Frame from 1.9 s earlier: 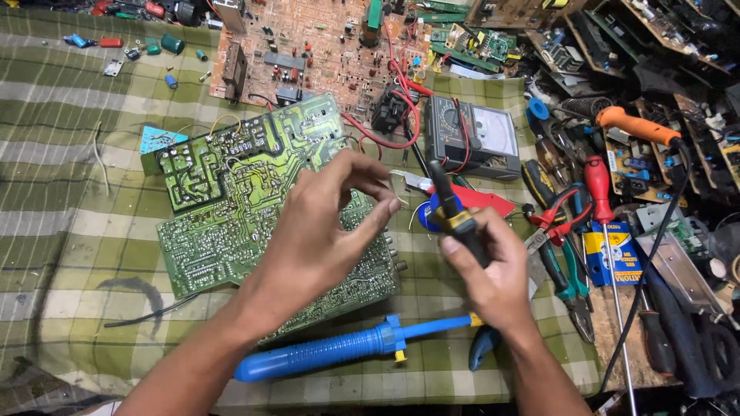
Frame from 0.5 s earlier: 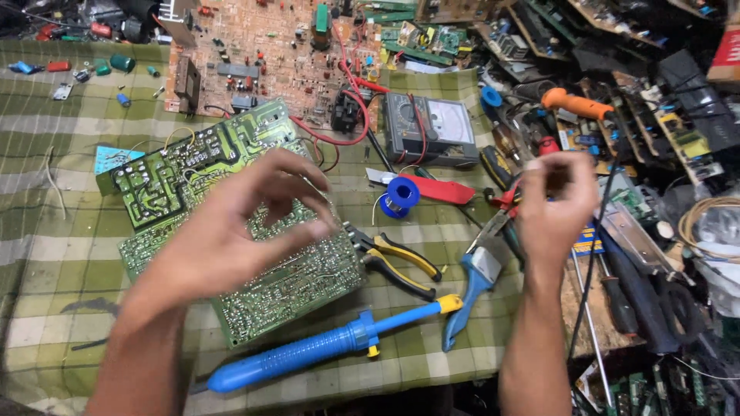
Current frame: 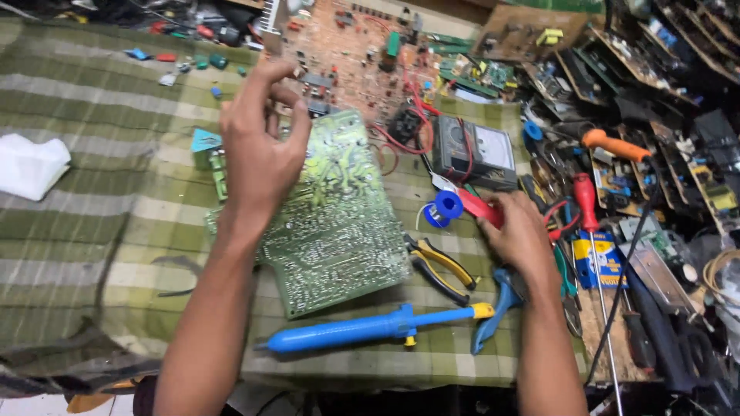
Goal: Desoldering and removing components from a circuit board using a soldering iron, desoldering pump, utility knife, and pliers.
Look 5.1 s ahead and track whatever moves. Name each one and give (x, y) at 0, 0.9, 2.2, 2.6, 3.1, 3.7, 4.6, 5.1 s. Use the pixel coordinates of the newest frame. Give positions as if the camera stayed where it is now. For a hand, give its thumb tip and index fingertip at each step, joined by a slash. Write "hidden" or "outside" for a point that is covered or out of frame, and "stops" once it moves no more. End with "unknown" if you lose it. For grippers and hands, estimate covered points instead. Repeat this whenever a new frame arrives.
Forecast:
red utility knife: (472, 203) (581, 156) (384, 246) (378, 248) (374, 251) (377, 253) (370, 262) (372, 266)
green circuit board: (318, 216) (318, 218) (307, 208) stops
left hand: (300, 103)/(297, 72) (309, 96)/(307, 97) (315, 122)/(310, 118) (308, 122)/(305, 118) (307, 124)/(304, 122) (307, 125)/(306, 121) (309, 125)/(311, 111) (302, 127)/(305, 117)
right hand: (482, 221)/(484, 195) (574, 146)/(590, 151) (320, 233)/(330, 225) (317, 240)/(323, 239) (314, 244)/(321, 242) (318, 246)/(324, 248) (312, 246)/(320, 249) (311, 248)/(324, 250)

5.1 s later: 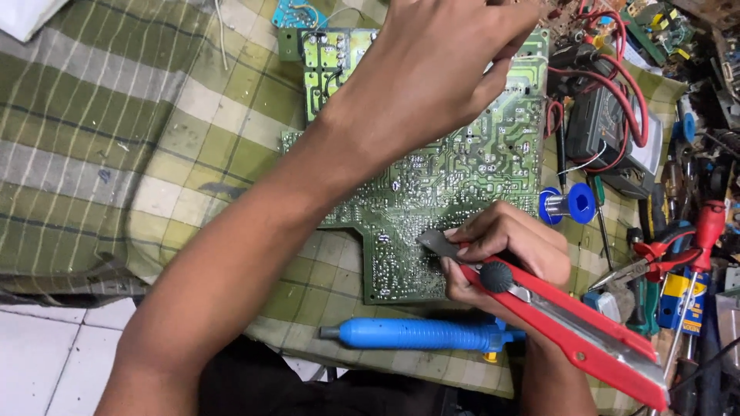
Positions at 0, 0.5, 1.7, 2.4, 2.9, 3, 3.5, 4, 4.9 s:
red utility knife: (553, 320) (550, 316) (555, 314) (552, 312) (545, 312) (547, 312) (544, 308) (553, 306) (532, 306)
left hand: (491, 48)/(518, 33) (493, 46)/(513, 35) (495, 49)/(507, 43) (491, 48)/(507, 45) (492, 55)/(505, 45) (494, 51)/(501, 47) (490, 59)/(496, 53) (493, 55)/(493, 57) (498, 58)/(500, 54)
right hand: (444, 248)/(470, 262) (446, 243)/(469, 260) (444, 241)/(472, 253) (440, 243)/(468, 251) (441, 239)/(470, 249) (439, 239)/(469, 248) (440, 239)/(468, 246) (445, 240)/(473, 246) (439, 249)/(459, 247)

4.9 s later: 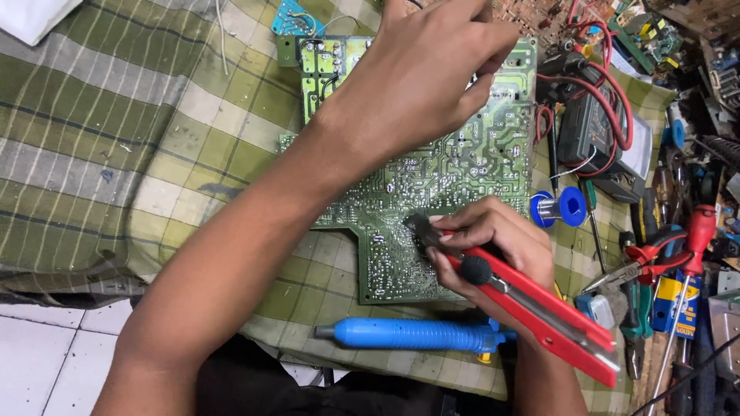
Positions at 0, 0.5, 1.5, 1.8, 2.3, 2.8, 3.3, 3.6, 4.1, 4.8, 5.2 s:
red utility knife: (520, 303) (490, 306) (603, 297) (597, 298) (575, 312) (574, 308) (577, 309) (582, 311) (582, 311) (588, 308) (591, 309)
left hand: (486, 67)/(487, 63) (483, 67)/(486, 66) (476, 71)/(480, 74) (480, 82)/(478, 80) (480, 78)/(479, 75) (480, 77)/(480, 74) (480, 81)/(478, 77) (480, 82)/(478, 79) (482, 75)/(481, 76) (490, 75)/(480, 78) (491, 77)/(481, 81)
right hand: (431, 249)/(451, 247) (408, 248)/(424, 239) (497, 240)/(518, 246) (480, 258)/(500, 267) (464, 267)/(475, 272) (465, 262)/(478, 271) (468, 265)/(483, 272) (470, 267)/(485, 277) (473, 264)/(489, 273) (481, 266)/(495, 275) (483, 269)/(498, 275)

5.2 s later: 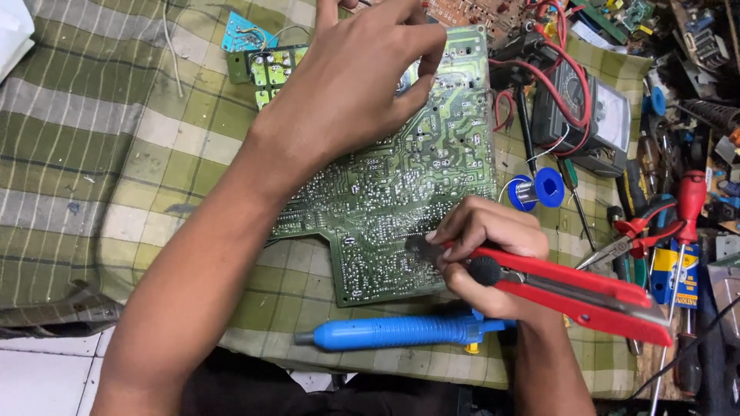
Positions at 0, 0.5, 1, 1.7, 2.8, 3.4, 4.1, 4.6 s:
red utility knife: (548, 291) (551, 299) (553, 302) (558, 302) (567, 296) (570, 296) (574, 298) (578, 309)
right hand: (442, 261)/(459, 266) (447, 260)/(461, 268) (448, 265)/(464, 272) (454, 258)/(469, 270) (457, 256)/(472, 270) (461, 256)/(476, 267) (469, 262)/(480, 269) (467, 261)/(481, 275)

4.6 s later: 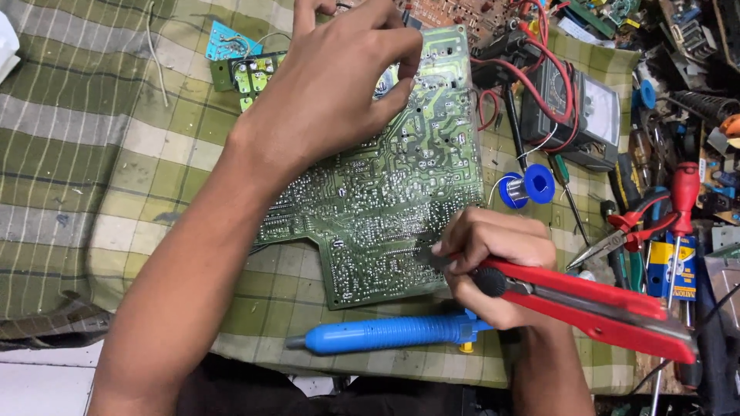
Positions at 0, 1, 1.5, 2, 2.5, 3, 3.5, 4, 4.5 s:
right hand: (451, 260)/(466, 273) (458, 255)/(477, 272) (463, 247)/(480, 268) (462, 243)/(479, 265) (463, 239)/(478, 260) (460, 244)/(476, 265) stops

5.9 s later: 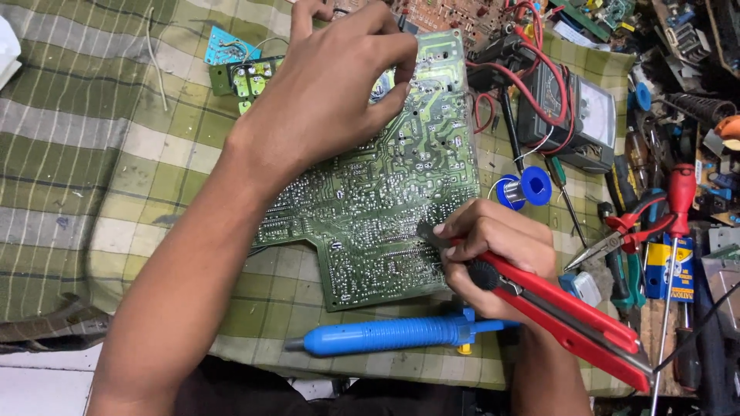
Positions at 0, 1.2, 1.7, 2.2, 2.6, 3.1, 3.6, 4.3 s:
red utility knife: (543, 310) (536, 318) (527, 319) (531, 320) (521, 319) (518, 319) (571, 311) (603, 169)
green circuit board: (360, 174) (360, 174) (361, 174) (360, 173) (359, 173) (361, 174) (367, 178) (384, 185)
left hand: (404, 82)/(402, 84) (404, 80)/(404, 83) (404, 84)/(403, 84) (404, 84)/(403, 84) (404, 83)/(403, 82) (408, 85)/(409, 82) (427, 80)/(420, 80) (401, 52)/(407, 40)
right hand: (446, 246)/(459, 263) (436, 254)/(453, 268) (431, 257)/(445, 266) (430, 260)/(441, 269) (425, 261)/(437, 269) (422, 266)/(436, 268) (462, 260)/(471, 265) (583, 211)/(595, 203)

